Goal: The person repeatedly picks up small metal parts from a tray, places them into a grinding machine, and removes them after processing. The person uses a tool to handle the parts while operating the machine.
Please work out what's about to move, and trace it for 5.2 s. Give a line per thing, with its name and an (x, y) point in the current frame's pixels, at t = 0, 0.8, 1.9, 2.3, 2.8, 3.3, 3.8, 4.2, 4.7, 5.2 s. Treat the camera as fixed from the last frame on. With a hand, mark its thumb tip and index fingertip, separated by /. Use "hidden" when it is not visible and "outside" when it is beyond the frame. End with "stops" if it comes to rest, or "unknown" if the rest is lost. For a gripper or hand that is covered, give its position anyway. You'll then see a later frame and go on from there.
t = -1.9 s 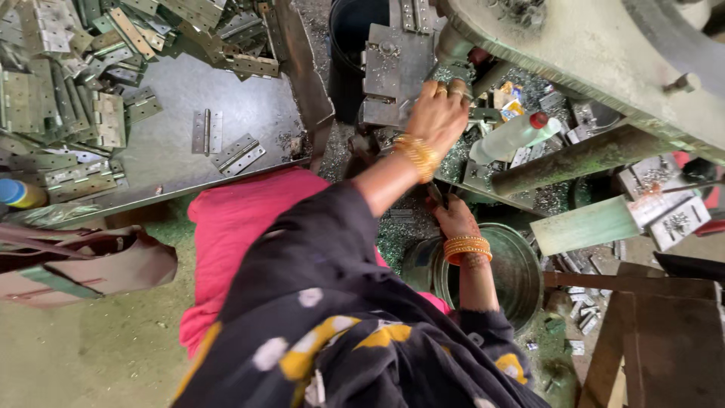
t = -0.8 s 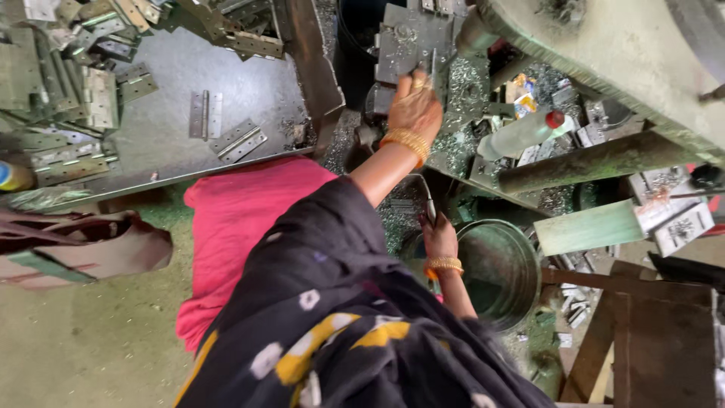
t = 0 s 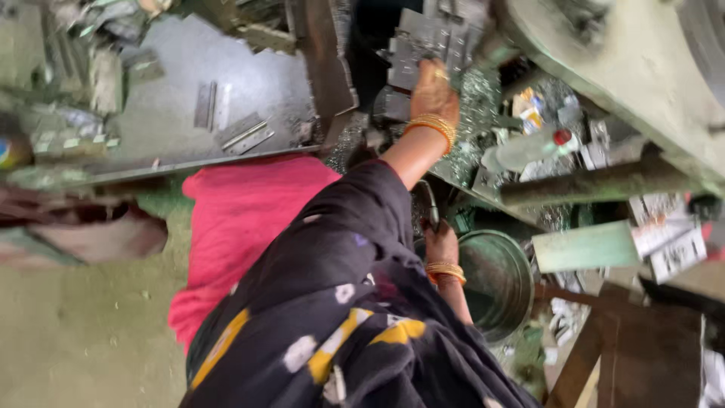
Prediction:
bent metal lever handle: (426, 187) (420, 183) (432, 194) (430, 188) (442, 187) (431, 181) (438, 177) (439, 180) (432, 183) (435, 184)
steel hinge: (245, 134) (254, 117) (459, 62) (464, 51) (462, 52) (463, 43) (468, 18) (450, 97) (453, 82) (455, 76)
left hand: (444, 100)/(440, 92) (255, 125)/(250, 116) (442, 111)/(435, 115) (443, 119)/(436, 124) (442, 113)/(432, 112) (443, 87)/(437, 89) (440, 137)/(457, 124) (439, 134)/(431, 126) (447, 126)/(439, 127) (451, 108)/(439, 108)

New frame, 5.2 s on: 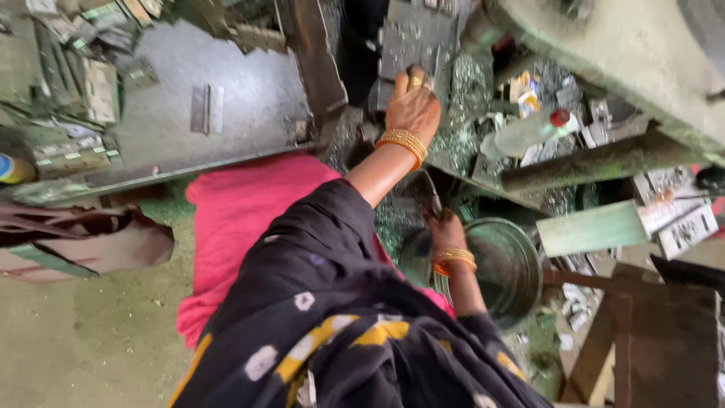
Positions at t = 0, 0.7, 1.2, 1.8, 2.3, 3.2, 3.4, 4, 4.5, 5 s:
bent metal lever handle: (427, 178) (432, 176) (432, 176) (417, 184) (412, 174) (429, 181) (432, 176) (436, 182) (428, 170) (439, 180)
steel hinge: (434, 68) (438, 47) (441, 39) hidden hidden hidden hidden hidden hidden hidden
steel hinge: (207, 110) (207, 110) (207, 110) (201, 117) (267, 137) (432, 50) (438, 42) (438, 43) (429, 82) (443, 85)
left hand: (433, 101)/(422, 102) (440, 83)/(429, 81) (435, 74)/(430, 77) (216, 119)/(198, 111) (270, 143)/(264, 126) (425, 98)/(423, 103) (429, 94)/(424, 97) (427, 99)/(421, 99) (421, 118)/(420, 99) (439, 104)/(437, 97)
right hand: (434, 207)/(442, 208) (434, 202)/(444, 205) (431, 210)/(439, 213) (437, 222)/(445, 226) (429, 215)/(438, 215) (435, 211)/(440, 210) (437, 206)/(447, 206) (438, 213)/(440, 211) (437, 205)/(443, 201) (437, 202)/(448, 200)

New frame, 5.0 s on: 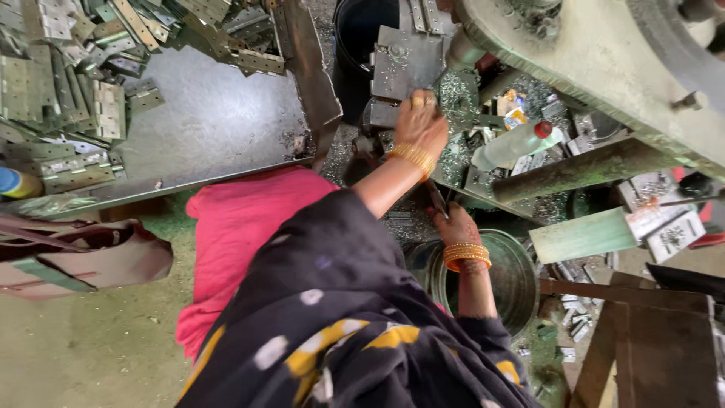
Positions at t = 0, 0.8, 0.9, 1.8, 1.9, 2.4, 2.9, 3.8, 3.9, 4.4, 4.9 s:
bent metal lever handle: (433, 190) (425, 189) (418, 189) (427, 192) (422, 199) (417, 197) (431, 198) (417, 194) (417, 194) (411, 188) (418, 186)
steel hinge: (431, 100) (425, 80) (424, 82) (405, 70) hidden hidden hidden hidden hidden hidden hidden
bunch of steel hinges: (45, 93) (45, 93) (45, 93) (45, 93) (45, 93) (45, 93) (43, 121) (219, 146) (227, 143) (231, 131) (231, 131)
left hand: (429, 118)/(427, 111) (420, 121)/(412, 122) (425, 117)/(415, 119) (419, 109)/(421, 102) (387, 117)/(387, 104) (147, 175)/(108, 182) (82, 125)/(20, 118) (212, 135)/(196, 135) (211, 131)/(202, 129) (214, 154)/(201, 139) (204, 145)/(200, 139)
right hand: (432, 212)/(442, 210) (431, 220)/(436, 222) (430, 219)/(434, 220) (430, 231)/(435, 229) (431, 232)/(440, 232) (436, 233)/(450, 240) (449, 238)/(456, 247) (438, 231)/(447, 236) (436, 230)/(445, 233) (432, 226)/(445, 230) (436, 227)/(448, 228)

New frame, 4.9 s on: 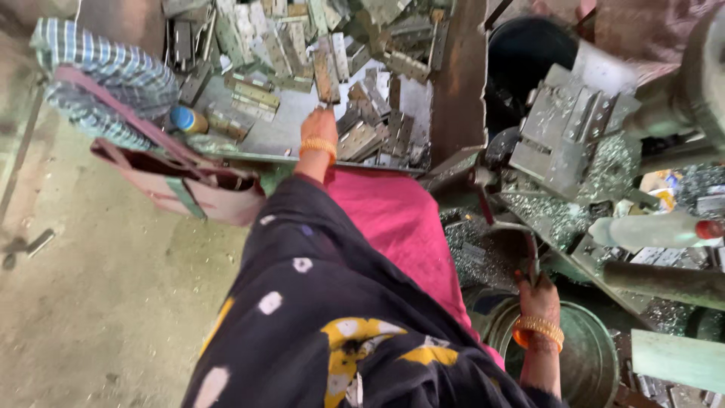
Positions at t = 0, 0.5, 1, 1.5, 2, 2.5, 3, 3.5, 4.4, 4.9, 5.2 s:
bent metal lever handle: (512, 227) (511, 227) (520, 233) (522, 237) (529, 242) (519, 242) (507, 232) (521, 230) (528, 236) (529, 231) (526, 243)
steel hinge: (331, 113) (340, 112) (343, 102) (580, 120) (573, 127) (575, 121) (573, 113) (570, 109) (554, 156) (566, 139) (558, 142)
left hand: (332, 119)/(330, 112) (340, 121)/(337, 114) (339, 111)/(342, 102) (552, 178)/(551, 153) (541, 174)/(530, 176) (551, 172)/(541, 167) (549, 152)/(544, 148) (559, 147)/(556, 135) (537, 190)/(528, 189) (546, 171)/(536, 172) (551, 171)/(544, 168)
right hand: (517, 275)/(528, 280) (519, 274)/(530, 283) (521, 276)/(533, 284) (512, 262)/(529, 262) (523, 267)/(530, 260) (510, 273)/(518, 273) (512, 269)/(517, 269) (509, 261)/(515, 265) (524, 259)/(531, 256) (518, 259)/(523, 267) (517, 264)/(521, 266)

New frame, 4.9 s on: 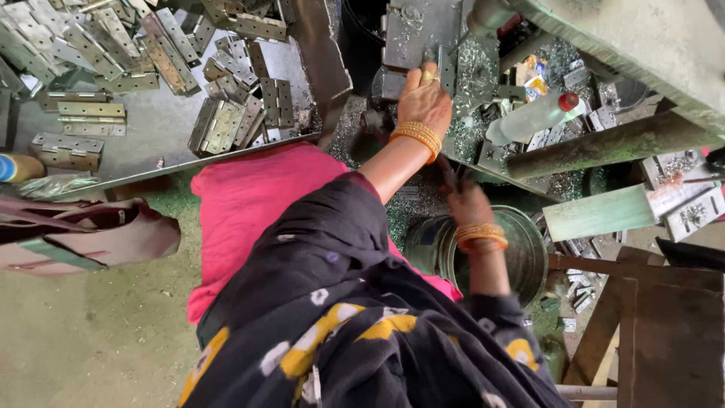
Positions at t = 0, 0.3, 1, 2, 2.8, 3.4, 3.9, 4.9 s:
bent metal lever handle: (444, 167) (445, 178) (436, 172) (420, 174) (436, 170) (450, 177) (440, 180) (440, 174)
steel hinge: (215, 126) (215, 126) (215, 126) (209, 133) (198, 102) (450, 70) (445, 44) (442, 36)
left hand: (433, 106)/(426, 109) (437, 104)/(431, 103) (438, 90)/(431, 88) (212, 137)/(200, 126) (201, 115)/(200, 107) (439, 126)/(431, 124) (438, 114)/(429, 115) (432, 81)/(428, 85)
right hand: (442, 196)/(450, 202) (443, 201)/(448, 201) (437, 210)/(446, 207) (440, 213)/(447, 217) (445, 207)/(456, 207) (451, 200)/(462, 193) (440, 203)/(450, 195) (449, 204)/(446, 201)

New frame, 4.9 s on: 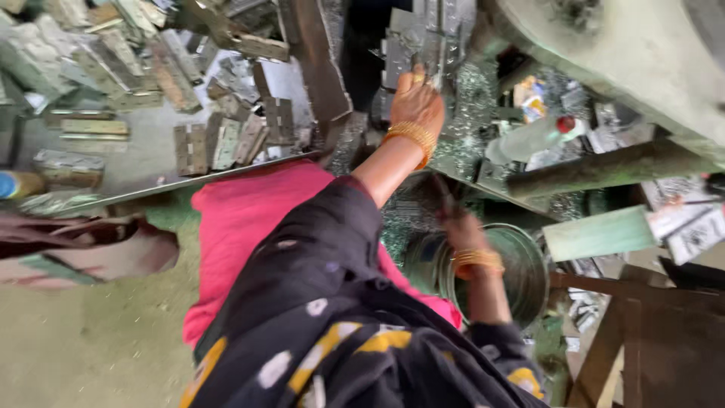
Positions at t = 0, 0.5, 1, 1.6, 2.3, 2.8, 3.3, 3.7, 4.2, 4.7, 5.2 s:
bent metal lever handle: (436, 181) (433, 176) (442, 186) (438, 177) (433, 182) (434, 178) (439, 180) (417, 180) (417, 183) (416, 176) (446, 178)
steel hinge: (437, 45) (424, 77) (444, 80) (440, 72) (438, 56) (445, 52) (447, 49) (449, 48) hidden hidden hidden
steel hinge: (190, 150) (190, 150) (190, 150) (190, 150) (190, 150) (190, 150) (190, 150) (177, 150) (188, 145) (339, 123) (440, 69)
left hand: (427, 90)/(424, 93) (428, 123)/(422, 106) (444, 123)/(438, 124) (437, 118)/(432, 120) (435, 96)/(426, 94) (427, 99)/(425, 88) (425, 92)/(428, 81) (205, 161)/(184, 145) (197, 149)/(194, 143) (317, 126)/(316, 101) (432, 125)/(424, 126)
right hand: (445, 212)/(443, 208) (443, 210)/(452, 207) (443, 206)/(455, 200) (441, 209)/(451, 210) (443, 211)/(455, 210) (438, 215)/(449, 214) (445, 223)/(443, 218) (439, 220)/(446, 222) (439, 220)/(448, 222) (431, 217)/(442, 220) (450, 204)/(458, 200)

